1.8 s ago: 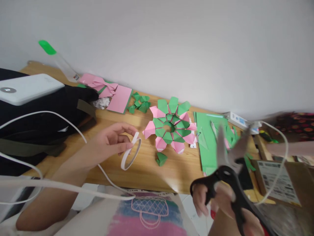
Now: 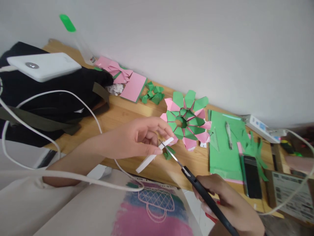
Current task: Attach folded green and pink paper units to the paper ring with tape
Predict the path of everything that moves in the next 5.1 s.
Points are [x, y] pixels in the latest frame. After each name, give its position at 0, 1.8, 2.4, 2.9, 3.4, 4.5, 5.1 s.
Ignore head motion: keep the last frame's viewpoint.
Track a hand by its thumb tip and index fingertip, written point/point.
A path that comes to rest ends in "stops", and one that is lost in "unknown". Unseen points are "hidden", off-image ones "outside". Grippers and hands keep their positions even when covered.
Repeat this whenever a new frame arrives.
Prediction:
white tape roll: [150, 159] [143, 164] [144, 164] [148, 159] [147, 162] [110, 113] [113, 119]
black-handled scissors: [188, 174] [185, 181] [183, 180] [183, 177] [183, 178] hidden [244, 161]
left hand: [165, 152]/[174, 140] [162, 161]/[176, 145] [163, 159]/[178, 145] [163, 154]/[170, 139] [162, 154]/[169, 145] [126, 119]/[136, 114] [140, 127]/[140, 115]
right hand: [199, 203]/[193, 195] [195, 220]/[184, 202] [193, 213]/[191, 214] [188, 204]/[193, 207] [191, 197]/[194, 204] unknown

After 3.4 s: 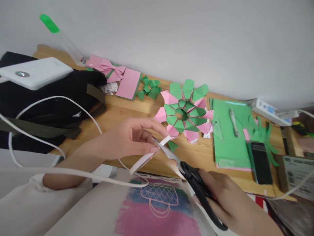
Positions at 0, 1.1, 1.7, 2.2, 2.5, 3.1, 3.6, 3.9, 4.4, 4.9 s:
white tape roll: [145, 159] [108, 114] [111, 119] stops
black-handled scissors: [186, 171] hidden [251, 148] [253, 146] [247, 155] [239, 155] stops
small white tape piece: [166, 140] hidden hidden [151, 114] [152, 114] [154, 113] [159, 121] [161, 122] [162, 123] [163, 124]
left hand: [160, 150]/[167, 140] [123, 118]/[134, 111] [139, 125]/[138, 113] [156, 122]/[151, 113] [156, 121]/[152, 113] [158, 120]/[155, 112] [161, 128]/[161, 120] [165, 132]/[163, 121] [165, 134]/[164, 121] [167, 135]/[165, 122]

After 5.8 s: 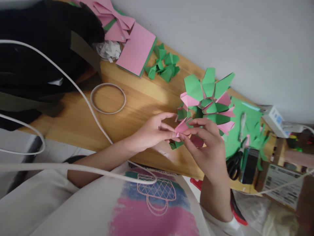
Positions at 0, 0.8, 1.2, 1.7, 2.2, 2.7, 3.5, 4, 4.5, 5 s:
small white tape piece: [177, 118] [180, 118] [179, 118] [180, 122] [179, 123] hidden hidden [176, 114] [196, 134] [180, 143]
left hand: [180, 135]/[177, 115] [184, 136]/[180, 116] [184, 137]/[179, 116] [187, 139]/[180, 120] [185, 141]/[178, 120] [186, 143]/[178, 119] [179, 133]/[175, 114] [177, 135]/[175, 113] [181, 138]/[175, 115] [181, 141]/[179, 120]
right hand: [182, 134]/[183, 134] [188, 137]/[184, 138] [191, 136]/[186, 138] [185, 136]/[180, 142] [190, 139]/[179, 146] [188, 139]/[178, 146] [183, 115]/[177, 116] [182, 117]/[181, 125] [199, 137]/[200, 137] [185, 144]/[183, 146]

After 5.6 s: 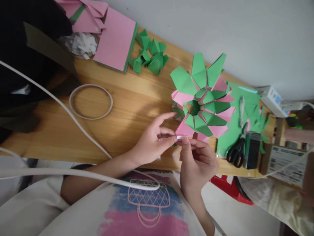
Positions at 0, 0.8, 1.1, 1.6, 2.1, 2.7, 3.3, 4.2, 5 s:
white tape roll: [91, 102] [91, 102] [91, 102] [91, 102] [91, 102] [91, 102] [161, 160] [156, 152] [143, 140]
left hand: [182, 137]/[176, 115] [179, 138]/[176, 115] [181, 135]/[177, 117] [182, 137]/[176, 116] [181, 137]/[170, 116] [136, 122]/[136, 114] [154, 223]/[157, 199] [159, 185]/[157, 163] [155, 157]/[148, 131]
right hand: [183, 137]/[184, 141] [181, 136]/[183, 142] [180, 137]/[182, 142] [181, 140]/[182, 139] [181, 137]/[179, 142] [186, 144]/[174, 146] [183, 164]/[180, 151] [227, 149]/[227, 142] [233, 151]/[235, 159]

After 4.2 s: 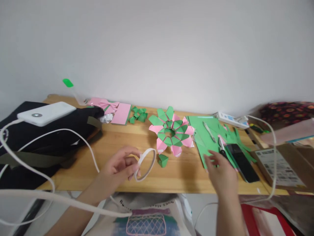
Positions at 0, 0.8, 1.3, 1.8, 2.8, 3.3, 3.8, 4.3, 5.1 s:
white tape roll: [145, 165] [136, 158] [137, 151] [137, 147] [132, 163] [132, 167] [126, 155] [106, 135] [109, 140]
black-handled scissors: [222, 150] [223, 158] hidden hidden [173, 171] [176, 173] [188, 167] [204, 159] [220, 150]
small white tape piece: hidden hidden hidden hidden hidden [145, 148] [135, 141] [138, 141] [142, 142]
left hand: [140, 164]/[140, 156] [138, 152]/[136, 145] [138, 144]/[137, 137] [138, 143]/[141, 134] [138, 155]/[145, 144] [140, 159]/[148, 147] [129, 148]/[135, 138] [123, 141]/[127, 134] [140, 146]/[143, 143]
right hand: [203, 157]/[205, 154] [221, 163]/[228, 172] unknown

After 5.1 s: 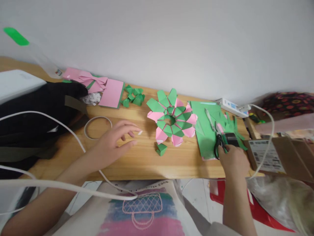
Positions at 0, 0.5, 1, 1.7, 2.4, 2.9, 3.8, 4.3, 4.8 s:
small white tape piece: [140, 132] [155, 142] [156, 141] [157, 138] [154, 157] [159, 149] [166, 150] [165, 153] [175, 134]
left hand: [137, 139]/[140, 134] [153, 142]/[157, 141] [152, 142]/[159, 141] [152, 140]/[161, 139] [156, 138]/[154, 150] [153, 129]/[155, 135] [153, 139]/[159, 137] [154, 144]/[162, 135] [157, 147]/[162, 133]
right hand: [220, 146]/[224, 147] [164, 142]/[158, 139] [162, 141]/[160, 141] [163, 140]/[160, 139] [157, 156]/[154, 162] [163, 150]/[163, 151] [173, 160]/[166, 159] [173, 164]/[165, 163] [172, 152]/[175, 136]

